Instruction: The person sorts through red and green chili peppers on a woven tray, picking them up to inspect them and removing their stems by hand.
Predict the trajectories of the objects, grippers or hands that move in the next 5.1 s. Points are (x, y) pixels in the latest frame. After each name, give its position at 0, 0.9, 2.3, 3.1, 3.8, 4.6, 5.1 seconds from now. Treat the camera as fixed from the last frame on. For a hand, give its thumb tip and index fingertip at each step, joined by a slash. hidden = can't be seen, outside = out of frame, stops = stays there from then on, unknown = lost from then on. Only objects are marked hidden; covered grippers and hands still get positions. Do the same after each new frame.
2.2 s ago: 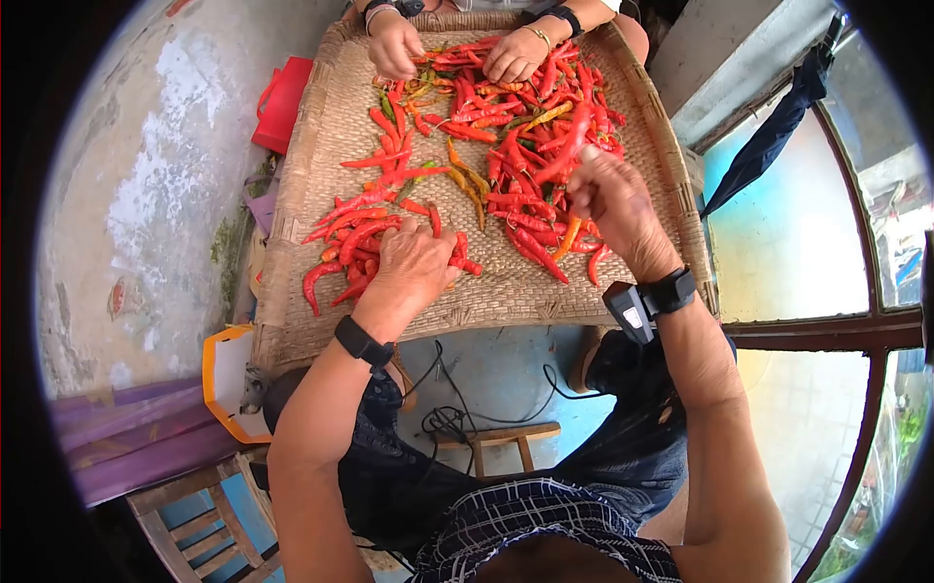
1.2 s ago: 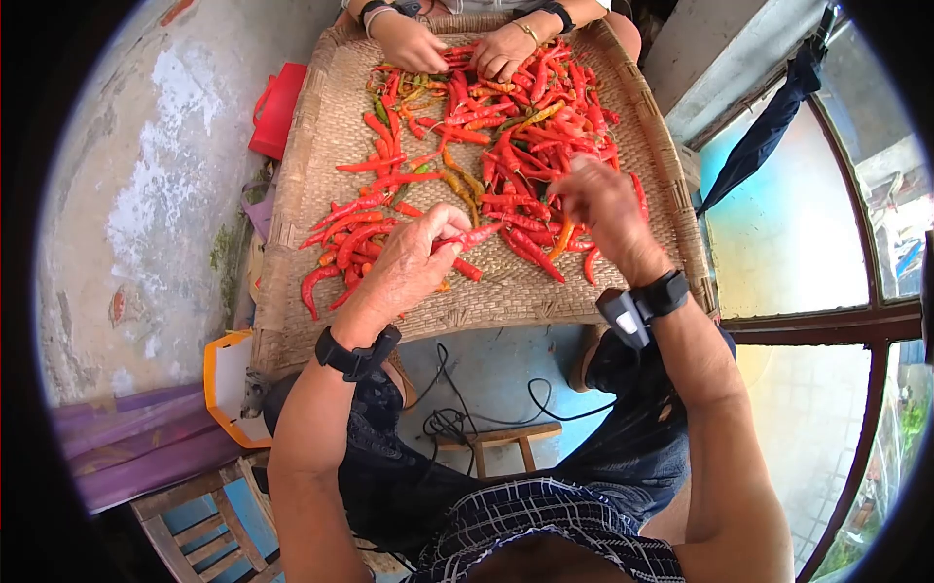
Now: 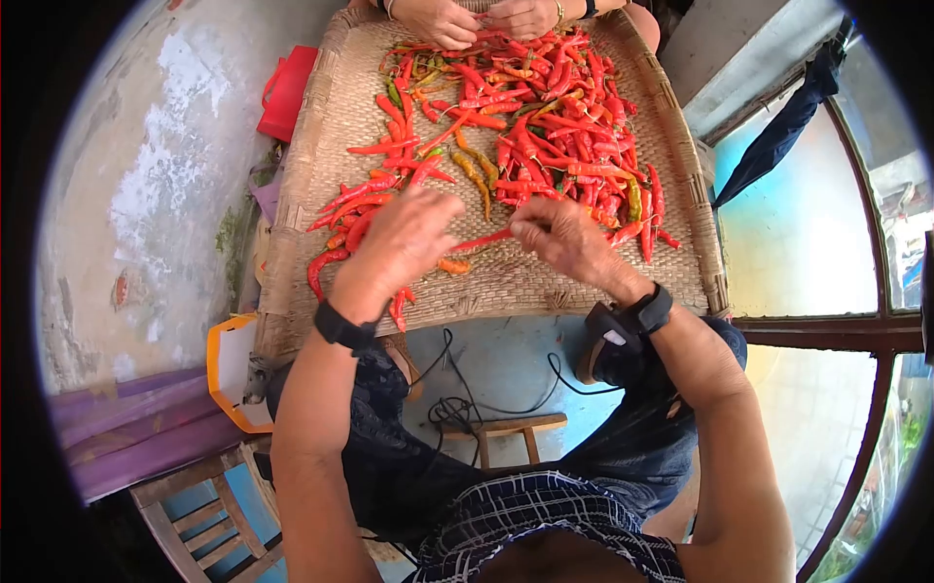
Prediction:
small orange chili: (454, 265) (484, 259) hidden hidden hidden hidden hidden
handful of red chilies: hidden hidden (491, 247) (489, 218) (472, 231) (480, 241) (598, 115)
left hand: (446, 245)/(451, 222) (484, 265)/(481, 244) (470, 251)/(480, 237) (495, 194)/(506, 175) (479, 194)/(485, 172) (466, 185)/(501, 184) (454, 237)/(476, 197)
right hand: (515, 231)/(515, 230) (506, 281)/(509, 272) (512, 266)/(513, 257) (510, 246)/(507, 221) (502, 244)/(505, 227) (485, 274)/(475, 224) (599, 137)/(588, 157)

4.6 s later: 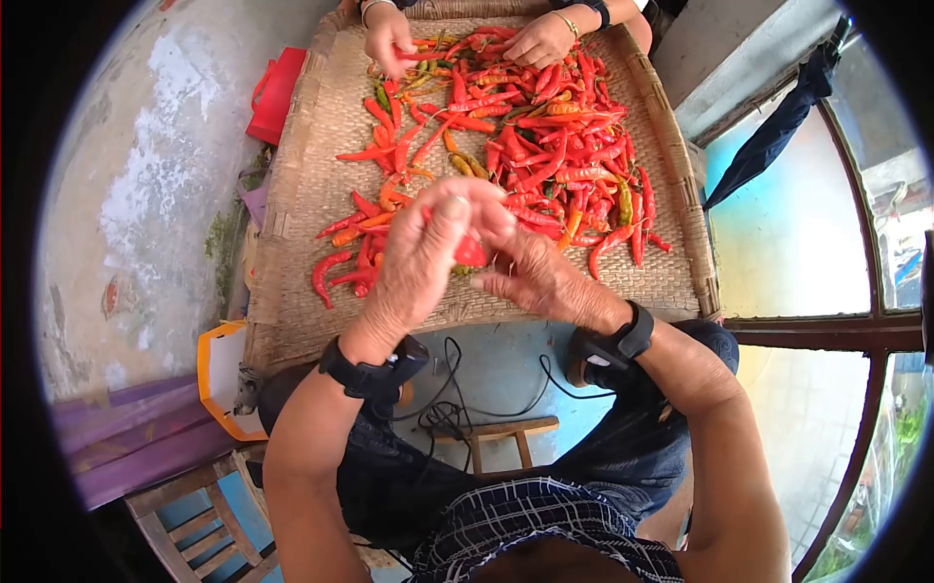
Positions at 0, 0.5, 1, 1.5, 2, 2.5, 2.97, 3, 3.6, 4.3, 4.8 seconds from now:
long olive-yellow chili: (461, 166) (461, 166) (461, 166) (461, 166) (461, 166) (461, 166) (461, 166) (461, 166) (461, 166) (461, 166) (475, 208)
short olive-yellow chili: (476, 166) (476, 166) (476, 166) (476, 166) (476, 166) (476, 166) (476, 166) (476, 166) (476, 166) (476, 166) (446, 193)
handful of red chilies: (468, 249) (589, 119) hidden hidden hidden hidden hidden hidden hidden hidden hidden
handful of red-orange chilies: hidden hidden (447, 232) (468, 242) (421, 205) (469, 220) (585, 126) (585, 125) hidden hidden hidden
left hand: (454, 194)/(490, 191) (443, 244)/(465, 203) (429, 227)/(447, 216) (450, 248)/(472, 236) (420, 169)/(427, 146) (446, 183)/(452, 166) (423, 176)/(423, 150) (426, 178)/(427, 151) (509, 292)/(531, 299) (450, 210)/(478, 180) (430, 202)/(438, 185)
right hand: (474, 282)/(464, 230) (590, 141)/(578, 162) (509, 237)/(502, 211) (497, 266)/(496, 251) (558, 163)/(543, 167) (497, 252)/(505, 253) (585, 156)/(577, 156) (595, 145)/(584, 144) (501, 245)/(504, 267) (578, 174)/(565, 175) (596, 174)/(590, 175)

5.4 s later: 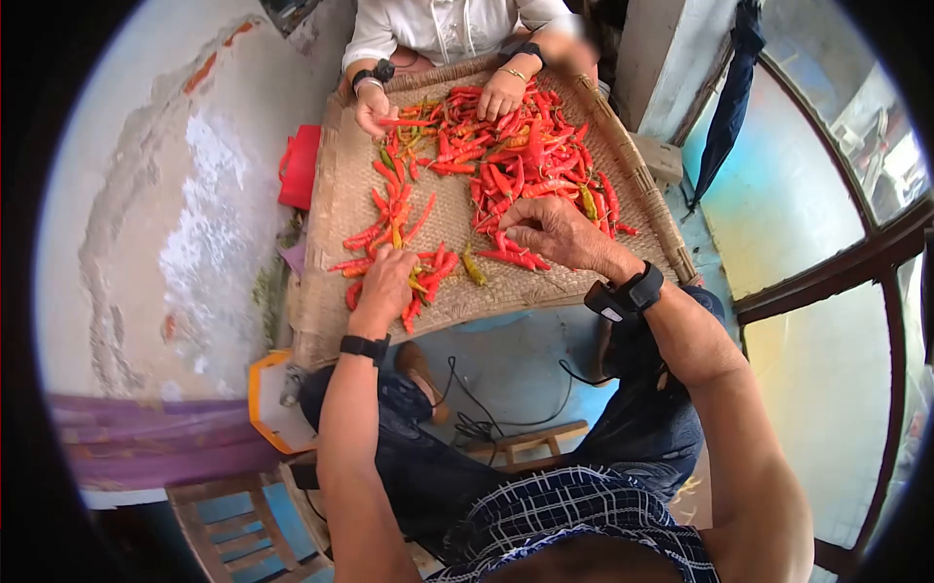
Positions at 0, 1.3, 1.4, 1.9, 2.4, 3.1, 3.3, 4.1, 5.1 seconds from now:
plump yellow-green chili: (473, 267) (473, 267) (473, 267) (473, 267) (459, 251) (482, 185) (503, 142) (491, 141) (491, 141)
long olive-yellow chili: hidden (451, 220) (459, 173) (455, 145) (455, 145) hidden hidden hidden hidden
bunch of red and orange chilies: hidden hidden hidden hidden hidden (448, 262) (447, 256) (439, 228) (440, 243)
left hand: (402, 275)/(413, 263) (420, 248)/(421, 238) (422, 248)/(422, 239) (450, 226)/(462, 234) (469, 286)/(482, 280) (439, 271)/(437, 248) (439, 277)/(448, 261) (443, 224)/(445, 208) (443, 228)/(446, 219)
right hand: (511, 239)/(507, 234) (503, 209)/(501, 211) (520, 171)/(517, 175) (458, 259)/(466, 255) (515, 183)/(519, 167) (495, 210)/(497, 213) (523, 169)/(526, 168) (477, 248)/(475, 244) (523, 161)/(524, 174)

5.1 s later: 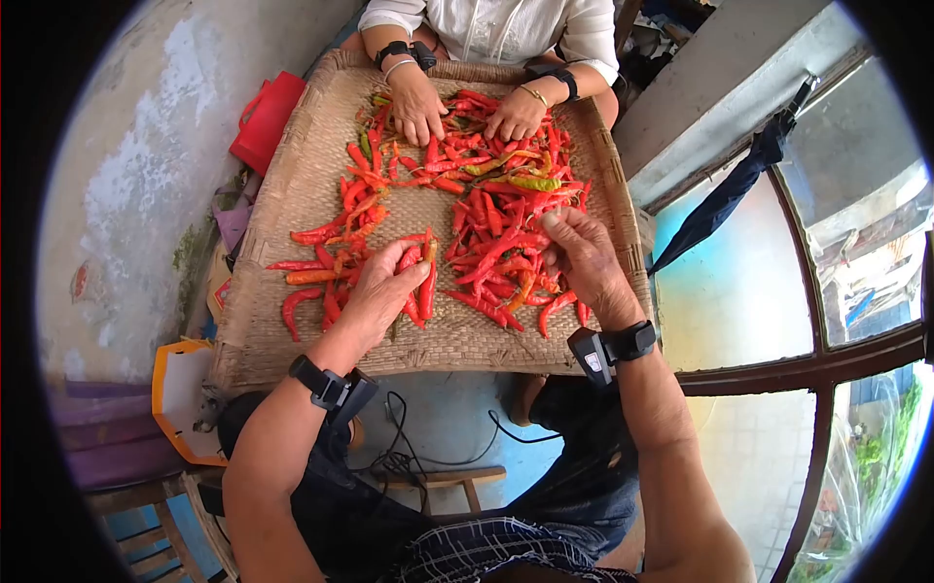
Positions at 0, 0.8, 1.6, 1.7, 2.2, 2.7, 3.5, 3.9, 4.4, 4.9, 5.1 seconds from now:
bunch of red and orange chilies: (417, 277) (431, 285) (433, 298) (436, 297) (428, 325) hidden hidden hidden hidden hidden hidden
thick red chili: hidden hidden hidden hidden hidden (411, 307) (411, 309) (430, 279) (424, 257) (389, 235) (402, 240)
red-orange chili: hidden hidden hidden hidden hidden hidden hidden hidden (441, 296) (474, 290) (510, 231)
left hand: (428, 263)/(430, 250) (442, 276)/(443, 252) (444, 285)/(447, 274) (449, 289)/(453, 279) (431, 275)/(436, 267) (413, 255)/(404, 229) (391, 301)/(402, 297) (412, 277)/(418, 267) (435, 264)/(430, 256) (394, 238)/(388, 234) (412, 244)/(408, 244)
right hand: (547, 217)/(541, 231) (452, 302)/(450, 296) (454, 299)/(451, 287) (457, 306)/(457, 305) (558, 209)/(538, 207) (460, 311)/(460, 318) (462, 322)/(454, 306) (462, 315)/(453, 284) (452, 315)/(448, 301) (472, 283)/(476, 285) (518, 229)/(507, 229)

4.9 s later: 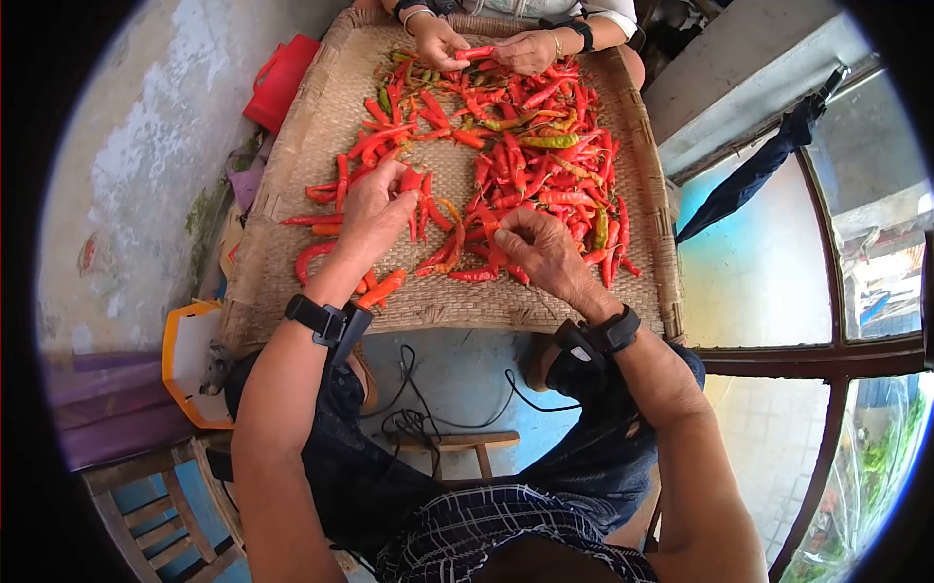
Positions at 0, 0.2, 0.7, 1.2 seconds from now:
thick red chili: (410, 184) (424, 189) (475, 226) hidden
red-orange chili: (498, 245) (538, 184) hidden hidden
left hand: (415, 189)/(409, 185) (434, 195)/(429, 196) (485, 239)/(477, 235) (395, 147)/(422, 153)
right hand: (496, 237)/(500, 240) (546, 182)/(535, 182) (469, 259)/(465, 268) (574, 166)/(553, 176)

